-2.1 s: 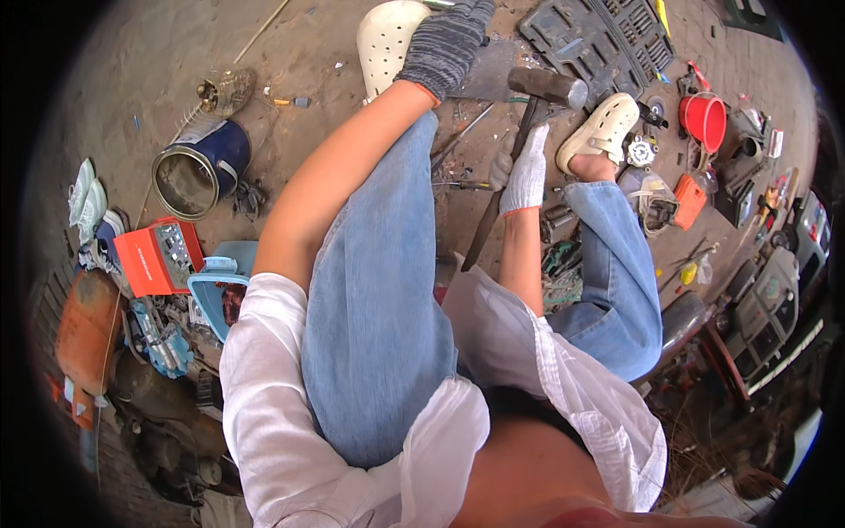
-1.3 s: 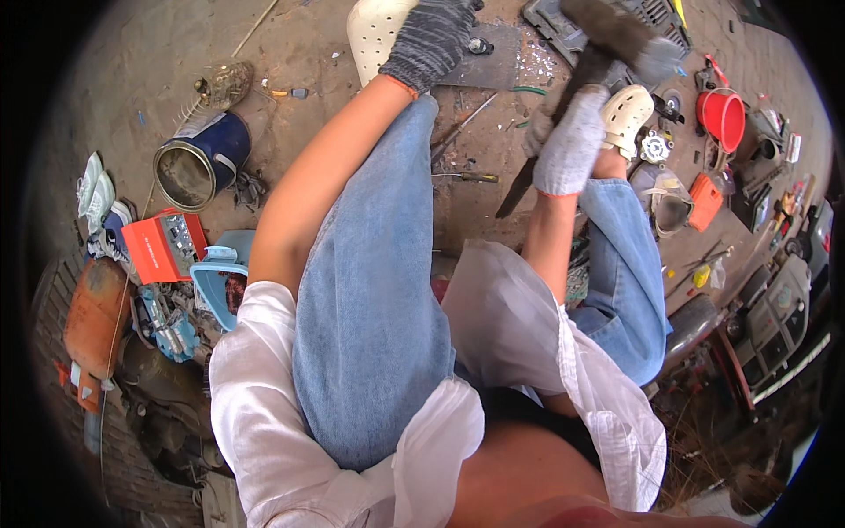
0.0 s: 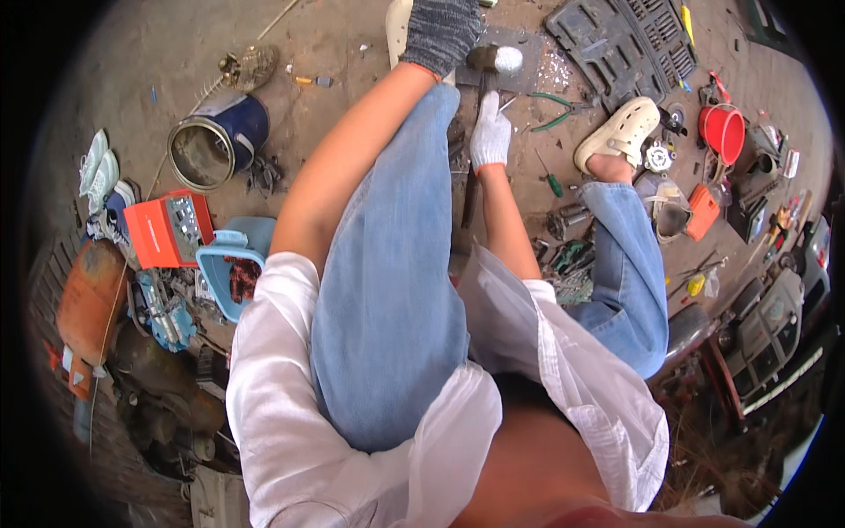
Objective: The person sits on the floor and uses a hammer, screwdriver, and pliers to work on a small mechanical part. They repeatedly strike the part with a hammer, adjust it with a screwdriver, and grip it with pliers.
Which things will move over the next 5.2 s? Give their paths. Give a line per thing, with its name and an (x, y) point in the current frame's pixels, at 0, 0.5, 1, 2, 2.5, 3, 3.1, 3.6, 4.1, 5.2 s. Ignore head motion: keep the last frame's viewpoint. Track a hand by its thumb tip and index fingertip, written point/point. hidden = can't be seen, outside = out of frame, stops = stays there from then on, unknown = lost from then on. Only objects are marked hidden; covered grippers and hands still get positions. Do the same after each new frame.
small sledgehammer: (486, 90) (548, 151) (570, 152) (570, 152) (570, 152) (534, 148) (540, 144) (656, 105) (521, 89) (547, 115)
small black and metal mechanical part: (550, 78) (583, 93) (608, 106) (589, 84) (531, 52) (508, 45) (514, 46) (511, 47) hidden (526, 32)
left hand: (486, 3)/outside (474, 5)/outside (490, 9)/outside (573, 98)/(587, 73) (526, 63)/(531, 46) (492, 37)/(499, 18) (502, 19)/(510, 0) (499, 1)/outside outside (518, 38)/(518, 26)
right hand: (490, 95)/(475, 120) (524, 157)/(524, 171) (594, 103)/(605, 101) (576, 100)/(585, 90) (531, 124)/(553, 125) (501, 156)/(511, 167) (511, 148)/(508, 166) (604, 103)/(568, 106) (509, 94)/(496, 122) (518, 124)/(501, 144)

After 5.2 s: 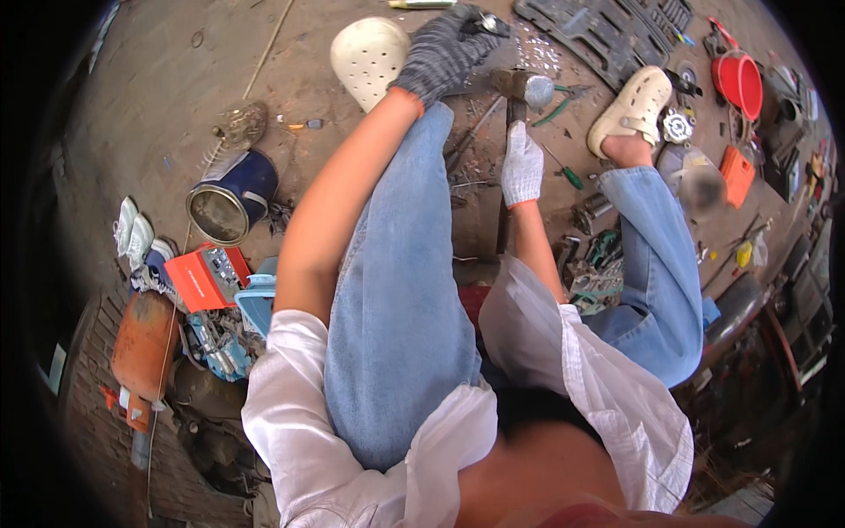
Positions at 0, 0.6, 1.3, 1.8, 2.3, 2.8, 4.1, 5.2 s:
small sledgehammer: (516, 115) (531, 108) (617, 75) (477, 70) (591, 94) (542, 126) (514, 115) (514, 115)
small black and metal mechanical part: (488, 25) (478, 50) (454, 49) (454, 49) hidden hidden (520, 92) (527, 105)
left hand: (485, 33)/(484, 19) (465, 55)/(466, 47) outside outside outside (514, 27)/(506, 23) (510, 96)/(518, 71) (503, 104)/(516, 83)
right hand: (515, 122)/(505, 144) (527, 117)/(514, 143) (574, 104)/(559, 107) (483, 73)/(488, 104) (588, 107)/(567, 131) (529, 137)/(522, 158) (540, 104)/(548, 95) (556, 100)/(537, 100)

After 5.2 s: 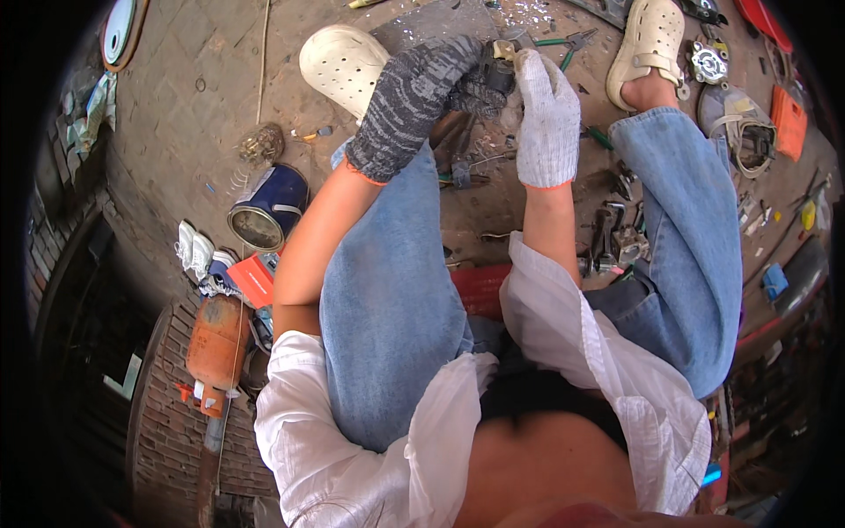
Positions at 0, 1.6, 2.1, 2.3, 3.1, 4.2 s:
small black and metal mechanical part: (496, 73) (471, 66) (451, 49) (445, 47) (434, 48) (404, 69)
green-handled screwdriver: (595, 135) (595, 135) (595, 135) (594, 132) (523, 84) (487, 89)
small brass cap: (503, 50) (461, 46) (443, 40) (442, 39) (435, 32) (410, 58)
left hand: (466, 79)/(474, 54) (452, 87)/(469, 45) (441, 59)/(454, 31) (442, 46)/(452, 22) (437, 41)/(446, 9) (416, 61)/(410, 39)
right hand: (520, 59)/(507, 64) (507, 65)/(516, 55) (573, 76)/(587, 79) (594, 128)/(605, 120) (516, 94)/(519, 65) (491, 96)/(488, 84)

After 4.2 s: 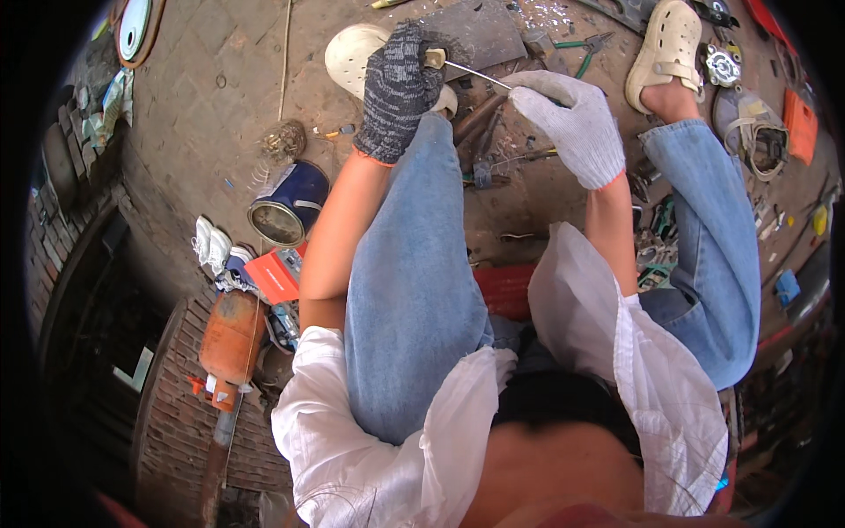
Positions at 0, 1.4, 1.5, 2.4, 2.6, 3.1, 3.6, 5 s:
small black and metal mechanical part: (428, 69) (468, 59) (471, 60) (494, 66) (488, 68) (496, 76) (515, 68) (443, 25)
green-handled screwdriver: (512, 90) (549, 73) (553, 73) (569, 78) (558, 74) (546, 72) (554, 64) (491, 86)
small brass cap: (434, 58) (520, 47) (527, 48) hidden hidden hidden hidden hidden
left hand: (441, 62)/(435, 40) (440, 38)/(464, 45) (447, 42)/(469, 50) (514, 93)/(508, 32) (522, 97)/(503, 26) (520, 120)/(510, 41) (518, 104)/(512, 43) (445, 25)/(447, 8)
right hand: (515, 97)/(512, 85) (530, 54)/(518, 47) (536, 56)/(523, 46) (520, 75)/(531, 42) (522, 72)/(524, 58) (522, 75)/(514, 67) (537, 71)/(520, 62) (502, 95)/(480, 94)

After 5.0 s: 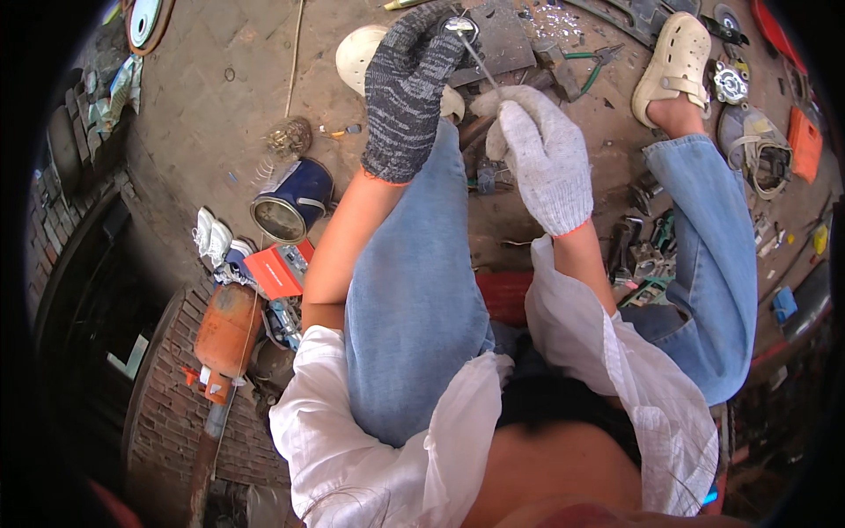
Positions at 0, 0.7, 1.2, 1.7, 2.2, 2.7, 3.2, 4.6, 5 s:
small black and metal mechanical part: (456, 32) (450, 32) (444, 35) (459, 34) (462, 35) (448, 37) (446, 44) (433, 67) (435, 61)
green-handled screwdriver: (500, 96) (507, 123) (480, 119) (495, 108) (494, 102) (493, 105) (473, 109) (466, 85) (470, 99)
left hand: (458, 32)/(460, 15) (456, 37)/(457, 18) (450, 47)/(440, 27) (465, 41)/(461, 31) (467, 42)/(465, 35) (437, 45)/(444, 31) (438, 37)/(463, 41) (416, 42)/(432, 66) (410, 37)/(446, 43)
right hand: (510, 104)/(489, 101) (516, 100)/(478, 116) (490, 103)/(457, 115) (504, 97)/(479, 110) (504, 93)/(479, 108) (493, 89)/(476, 109) (477, 94)/(461, 117) (464, 85)/(466, 85) (472, 98)/(456, 117)

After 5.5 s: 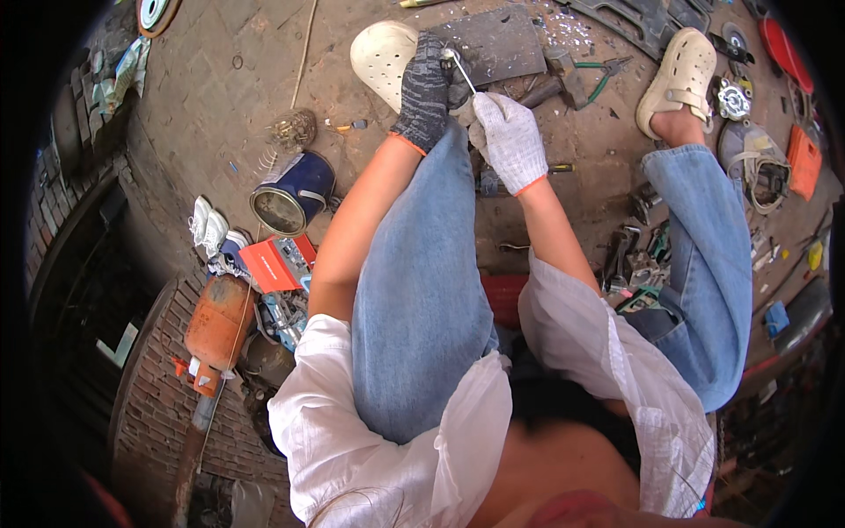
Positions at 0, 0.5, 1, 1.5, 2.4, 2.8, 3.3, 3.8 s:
green-handled screwdriver: (478, 99) (476, 94) (476, 88) (489, 86) (476, 99) (467, 93) (474, 93) (476, 93)
left hand: (446, 54)/(449, 58) (458, 76)/(449, 42) (459, 72)/(446, 46) (443, 42)/(455, 64) (457, 67)/(454, 57) (450, 51)/(451, 53) (455, 62)/(457, 60) (469, 80)/(465, 66)
right hand: (476, 100)/(464, 118) (472, 95)/(475, 103) (472, 92)/(480, 108) (487, 92)/(494, 102) (471, 100)/(470, 129) (470, 93)/(469, 119) (476, 90)/(472, 133) (479, 96)/(480, 115)

